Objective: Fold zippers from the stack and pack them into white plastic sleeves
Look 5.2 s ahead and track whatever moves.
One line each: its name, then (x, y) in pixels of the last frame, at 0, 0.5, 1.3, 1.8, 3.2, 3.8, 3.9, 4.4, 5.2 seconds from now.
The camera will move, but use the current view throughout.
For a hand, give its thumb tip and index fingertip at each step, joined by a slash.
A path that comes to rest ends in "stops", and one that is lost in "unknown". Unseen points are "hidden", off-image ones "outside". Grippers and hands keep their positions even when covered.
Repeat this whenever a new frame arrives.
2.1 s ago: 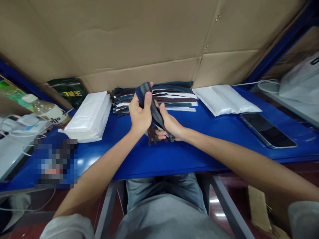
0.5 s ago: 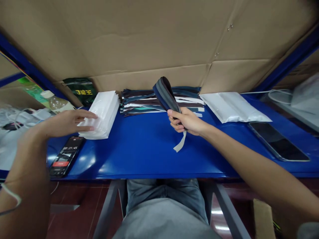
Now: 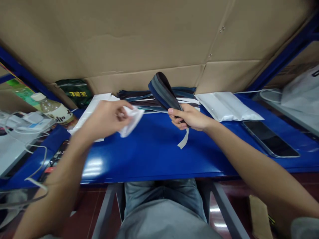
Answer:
folded bundle of zippers: (168, 101) (178, 113) (190, 128) (177, 123) (168, 123) stops
white plastic sleeve: (129, 121) (152, 124) (148, 127) (148, 125) (145, 125) stops
left hand: (137, 122)/(137, 116) (169, 140)/(172, 120) (171, 133)/(169, 119) (163, 132)/(159, 119) (153, 120)/(146, 115) (159, 124)/(153, 111) (163, 127)/(159, 114) (163, 132)/(158, 114) (160, 131)/(157, 115)

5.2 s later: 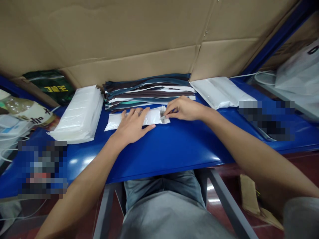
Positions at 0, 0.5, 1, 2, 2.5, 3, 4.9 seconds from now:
white plastic sleeve: (137, 119) (136, 119) (133, 120) (133, 119) (134, 120) (131, 119) (250, 85)
left hand: (155, 125)/(150, 108) (154, 124)/(148, 108) (154, 124)/(147, 109) (155, 120)/(156, 108) (154, 123)/(158, 109) (152, 119)/(157, 118) (118, 107)/(119, 101)
right hand: (166, 117)/(164, 119) (162, 121)/(161, 123) (157, 121)/(158, 116) (162, 112)/(160, 107) (157, 114)/(164, 115) (164, 114)/(153, 112) (201, 83)/(198, 80)

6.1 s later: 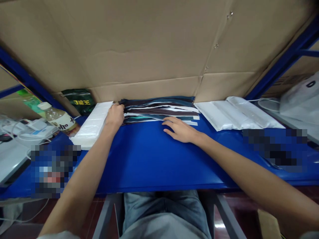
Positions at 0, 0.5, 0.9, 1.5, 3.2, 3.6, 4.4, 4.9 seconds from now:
dark gray-blue zipper: hidden (161, 109) (165, 110) (162, 117) (159, 129) (163, 130) stops
dark brown zipper: hidden hidden hidden hidden hidden (158, 111) (160, 116) (161, 119)
left hand: (122, 110)/(125, 110) (157, 122)/(158, 124) (156, 124)/(155, 128) (131, 116)/(131, 113) (124, 116)/(125, 113) (126, 112)/(128, 110) (157, 120)/(156, 122) (160, 124)/(160, 128)
right hand: (165, 130)/(161, 125) (158, 128)/(157, 127) (166, 123)/(165, 126) (196, 113)/(197, 115) (171, 130)/(164, 127) (164, 139)/(156, 131) (160, 130)/(157, 127) (166, 124)/(167, 128)

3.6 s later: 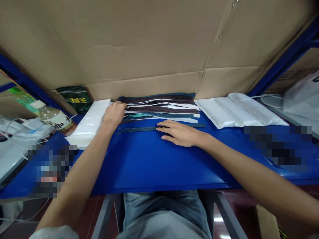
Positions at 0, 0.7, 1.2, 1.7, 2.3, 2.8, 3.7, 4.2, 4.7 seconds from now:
dark brown zipper: (157, 109) (158, 114) (160, 117) (160, 109) (160, 121) (160, 119) (162, 125) stops
left hand: (123, 110)/(126, 108) (155, 118)/(154, 120) (158, 123)/(159, 126) (121, 110)/(123, 111) (165, 130)/(161, 130) (159, 129)/(158, 130) (120, 130)/(117, 131) (118, 112)/(120, 109) (121, 104)/(121, 102)
right hand: (162, 138)/(155, 130) (158, 129)/(156, 126) (165, 122)/(166, 126) (204, 105)/(203, 106) (165, 128)/(167, 124) (164, 128)/(165, 124) unknown

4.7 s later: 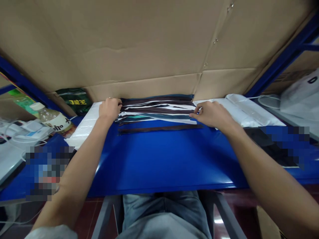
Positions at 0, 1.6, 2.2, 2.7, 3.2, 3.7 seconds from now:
dark brown zipper: (158, 110) (158, 111) (160, 121) (162, 118) (159, 129) (159, 129)
left hand: (121, 105)/(121, 103) (122, 110)/(123, 108) (161, 127)/(161, 130) unknown
right hand: (191, 115)/(196, 115) (195, 108)/(196, 112) (165, 126)/(167, 123) (208, 115)/(206, 113) (199, 124)/(201, 120) (192, 118)/(196, 115)

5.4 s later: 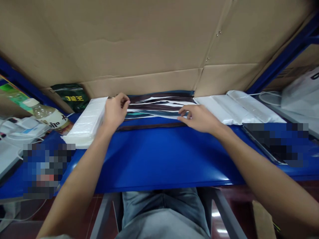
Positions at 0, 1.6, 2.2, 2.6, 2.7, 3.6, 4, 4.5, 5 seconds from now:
dark brown zipper: (159, 108) (155, 114) (154, 118) (161, 114) (161, 114) (159, 126) stops
left hand: (129, 103)/(130, 102) (125, 110)/(125, 102) (159, 126)/(160, 129) (118, 118)/(117, 120) (116, 119)/(116, 122) (115, 104)/(116, 100) (117, 101)/(118, 100) (118, 101)/(118, 101) (129, 99)/(130, 99)
right hand: (179, 118)/(179, 116) (189, 112)/(192, 114) (164, 128)/(166, 125) (203, 114)/(206, 110) (205, 114)/(208, 111) (192, 114)/(202, 114) (191, 114)/(199, 115) (189, 116)/(196, 117) (180, 115)/(184, 117)

